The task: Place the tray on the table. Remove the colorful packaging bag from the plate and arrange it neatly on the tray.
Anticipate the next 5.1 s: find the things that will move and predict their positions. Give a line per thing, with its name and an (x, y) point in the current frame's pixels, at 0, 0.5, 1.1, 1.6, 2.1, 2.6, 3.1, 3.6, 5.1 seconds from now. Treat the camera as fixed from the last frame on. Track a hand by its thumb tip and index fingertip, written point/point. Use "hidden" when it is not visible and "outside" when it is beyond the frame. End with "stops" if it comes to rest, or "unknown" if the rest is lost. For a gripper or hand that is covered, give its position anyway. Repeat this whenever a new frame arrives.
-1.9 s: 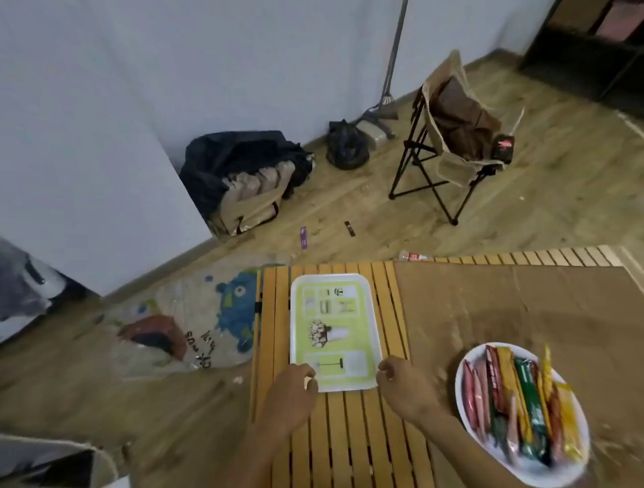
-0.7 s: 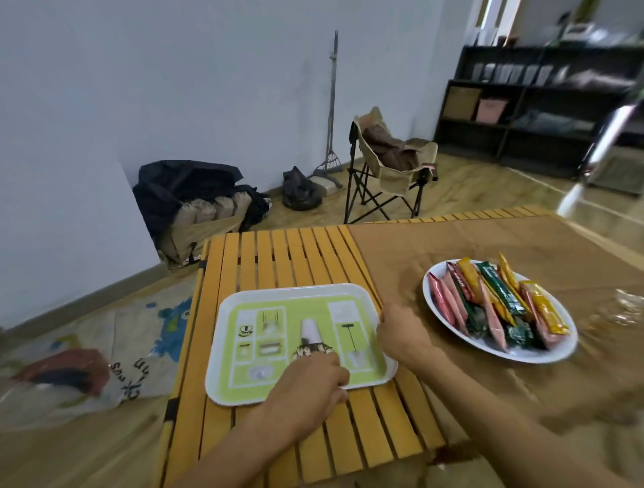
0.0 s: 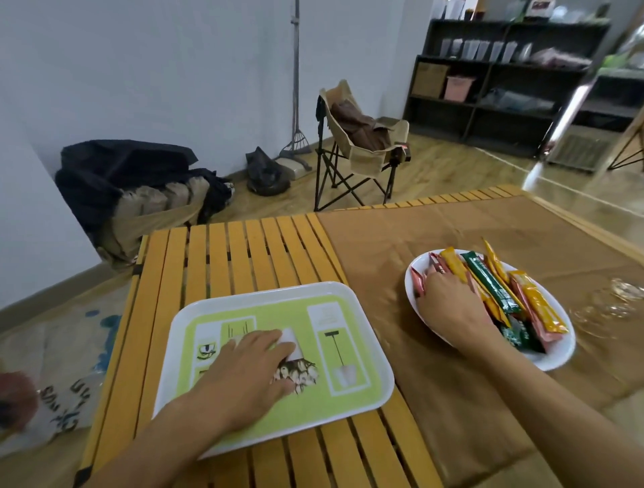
light red sachet: (418, 283) (349, 314) (335, 396) (341, 398) (338, 406) stops
pink sachet: (436, 303) (436, 303) (436, 303) (428, 292) (314, 360) (320, 377) (338, 384) (336, 389) (336, 389)
pink sachet: (437, 264) (437, 264) (437, 264) (437, 264) (437, 264) (437, 264) (437, 264) (434, 287) (331, 369)
left hand: (293, 375)/(294, 335) (287, 378)/(287, 335) (310, 400)/(325, 389) (318, 401)/(328, 388) (316, 399)/(323, 388) (302, 377)/(308, 362) (315, 397)/(322, 386) (317, 398)/(321, 391) (312, 400)/(317, 382)
right hand: (430, 281)/(435, 278) (357, 314)/(379, 327) (355, 355)/(353, 362) (433, 288)/(443, 300) (335, 354)/(344, 360) (334, 366)/(329, 357) (396, 305)/(391, 313) (443, 287)/(460, 296) (361, 323)/(357, 330)

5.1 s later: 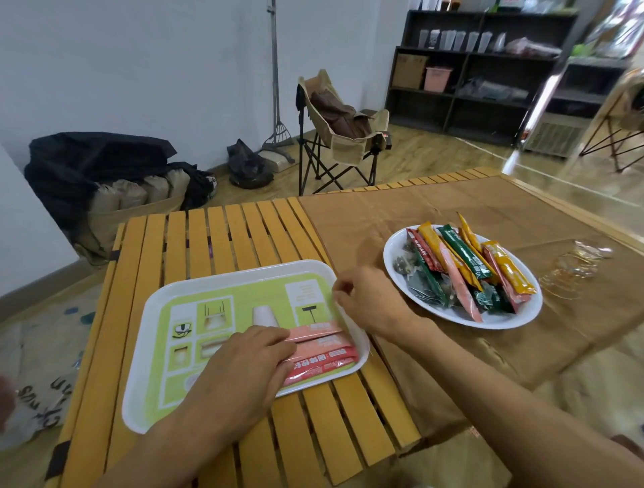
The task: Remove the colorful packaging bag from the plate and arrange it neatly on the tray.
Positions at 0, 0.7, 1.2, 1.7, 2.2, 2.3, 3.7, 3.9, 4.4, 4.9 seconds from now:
green sachet: (428, 276) (413, 257) (332, 268) (282, 319) (298, 319) (303, 317) stops
dark red sachet: (425, 251) (425, 251) (425, 251) (425, 251) (425, 251) (425, 251) (284, 308) (283, 306) (294, 305) (299, 307)
yellow sachet: (432, 241) (432, 241) (432, 241) (432, 241) (432, 241) (432, 241) (432, 241) (432, 241) (432, 241) (412, 245)
left hand: (293, 365)/(298, 349) (294, 366)/(297, 353) (297, 364)/(300, 346) (297, 360)/(303, 346) (296, 346)/(297, 319) (295, 347)/(297, 321) (297, 346)/(298, 320) (299, 345)/(298, 322) (300, 340)/(291, 302) (297, 340)/(295, 305)
right hand: (340, 293)/(337, 300) (430, 275)/(428, 268) (348, 268)/(354, 274) (309, 315)/(307, 322) (313, 310)/(302, 304) (319, 301)/(310, 294) (327, 298)/(311, 291) (323, 293)/(311, 291) (329, 289)/(318, 287) (429, 260)/(433, 240)

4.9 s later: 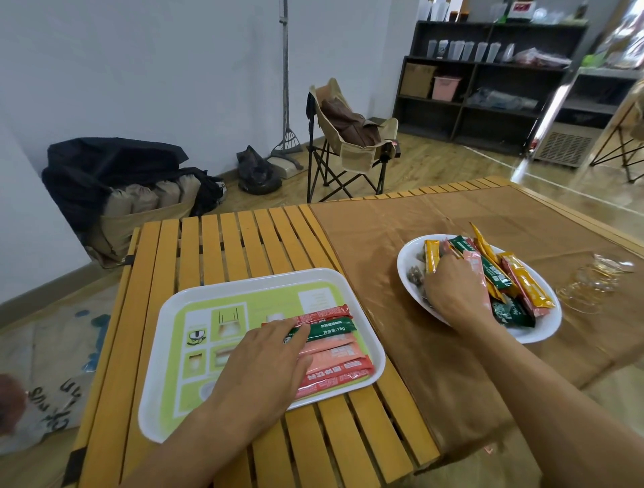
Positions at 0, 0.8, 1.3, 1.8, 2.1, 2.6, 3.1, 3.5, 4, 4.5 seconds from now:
yellow sachet: (432, 257) (294, 290) (285, 306) (295, 308) (306, 306) stops
pink sachet: (475, 268) (475, 268) (475, 268) (475, 268) (475, 268) (476, 269) (335, 257) (277, 300) (280, 299) (302, 295)
left hand: (312, 350)/(309, 314) (314, 349)/(309, 314) (314, 349)/(310, 315) (318, 341)/(312, 304) (318, 342)/(312, 305) (318, 342)/(312, 306) (317, 342)/(312, 307) (318, 341)/(314, 310) (317, 341)/(312, 307) (297, 318)/(295, 297)
right hand: (444, 271)/(448, 251) (334, 282)/(324, 284) (323, 296)/(310, 297) (329, 298)/(314, 296) (407, 274)/(401, 275) (475, 270)/(490, 278) (342, 256)/(337, 262) (305, 290)/(296, 283) (319, 289)/(308, 293) (327, 283)/(315, 282)

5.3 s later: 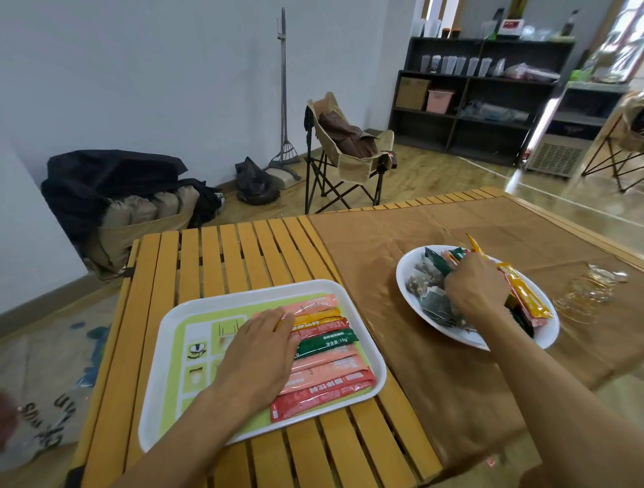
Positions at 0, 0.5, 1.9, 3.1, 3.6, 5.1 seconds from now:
green sachet: (439, 263) (286, 286) (276, 296) (289, 292) stops
pink sachet: (453, 277) (453, 277) (453, 277) (444, 260) (311, 273) (296, 296)
left hand: (298, 332)/(295, 310) (298, 330)/(295, 307) (288, 323)/(283, 299) (304, 330)/(295, 304) (305, 329)/(297, 304) (300, 325)/(288, 299)
right hand: (462, 280)/(463, 278) (323, 276)/(312, 280) (308, 295)/(300, 291) (459, 275)/(462, 283) (337, 274)/(339, 281) (367, 286)/(369, 300)

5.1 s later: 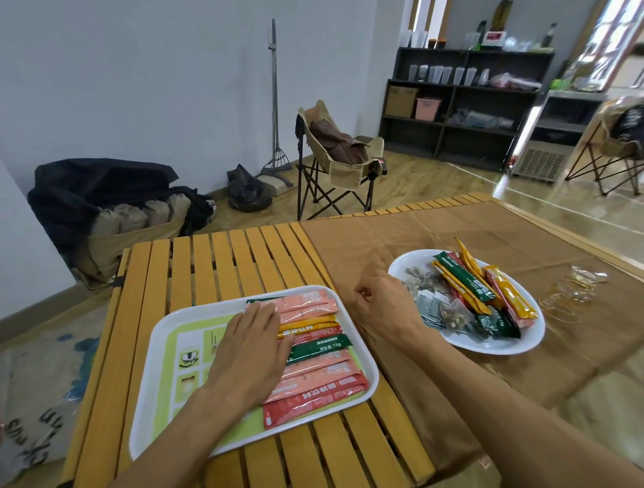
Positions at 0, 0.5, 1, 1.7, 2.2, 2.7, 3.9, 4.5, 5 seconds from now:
yellow sachet: (462, 288) (441, 270) (439, 263) (294, 316) (300, 318) (310, 314) (297, 313) stops
green sachet: (465, 277) (465, 277) (465, 277) (465, 277) (465, 277) (465, 277) (335, 292) (309, 332) (315, 328)
left hand: (293, 331)/(281, 305) (301, 334)/(285, 300) (302, 334)/(285, 301) (282, 333)/(284, 322) (286, 333)/(286, 317) (313, 337)/(304, 314) (311, 340)/(309, 331) (296, 344)/(293, 329) (303, 355)/(300, 328)
right hand: (358, 291)/(361, 304) (448, 278)/(446, 283) (464, 275)/(461, 277) (302, 303)/(297, 300) (318, 307)/(313, 300) (361, 286)/(357, 289) (355, 298)/(349, 301) (327, 321)/(320, 313) (338, 312)/(330, 307)

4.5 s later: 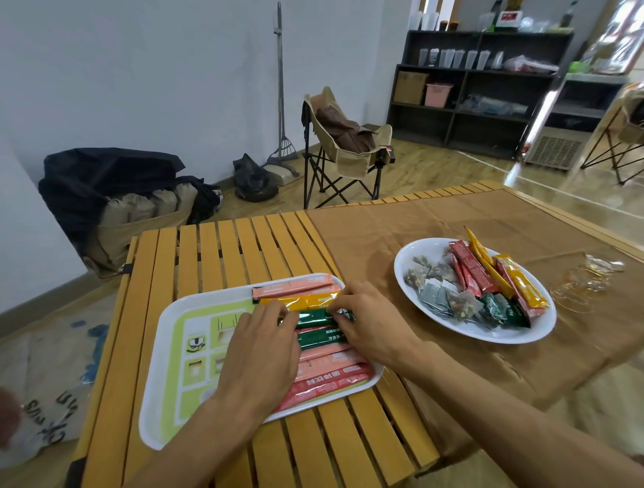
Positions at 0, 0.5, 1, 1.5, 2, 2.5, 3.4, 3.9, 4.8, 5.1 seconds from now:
green sachet: (314, 318) (320, 314) (328, 312) (306, 316) stops
dark red sachet: (473, 267) (473, 267) (463, 256) (457, 257) (344, 311) (317, 359) (328, 390) (346, 372) (356, 366) (356, 366)
left hand: (301, 331)/(298, 316) (309, 341)/(305, 315) (325, 338)/(323, 310) (320, 340)/(319, 311) (307, 325)/(298, 303) (316, 373)/(314, 372) (317, 386)/(320, 386) (347, 377)/(347, 366) (351, 357)/(355, 351) (346, 360)/(348, 357)
right hand: (333, 308)/(326, 301) (343, 299)/(336, 295) (482, 273)/(480, 277) (484, 272)/(487, 277) (372, 305)/(376, 305) (341, 367)/(345, 359) (345, 374)/(336, 375) (355, 371)/(355, 372) (465, 284)/(475, 295) (465, 285)/(478, 291)

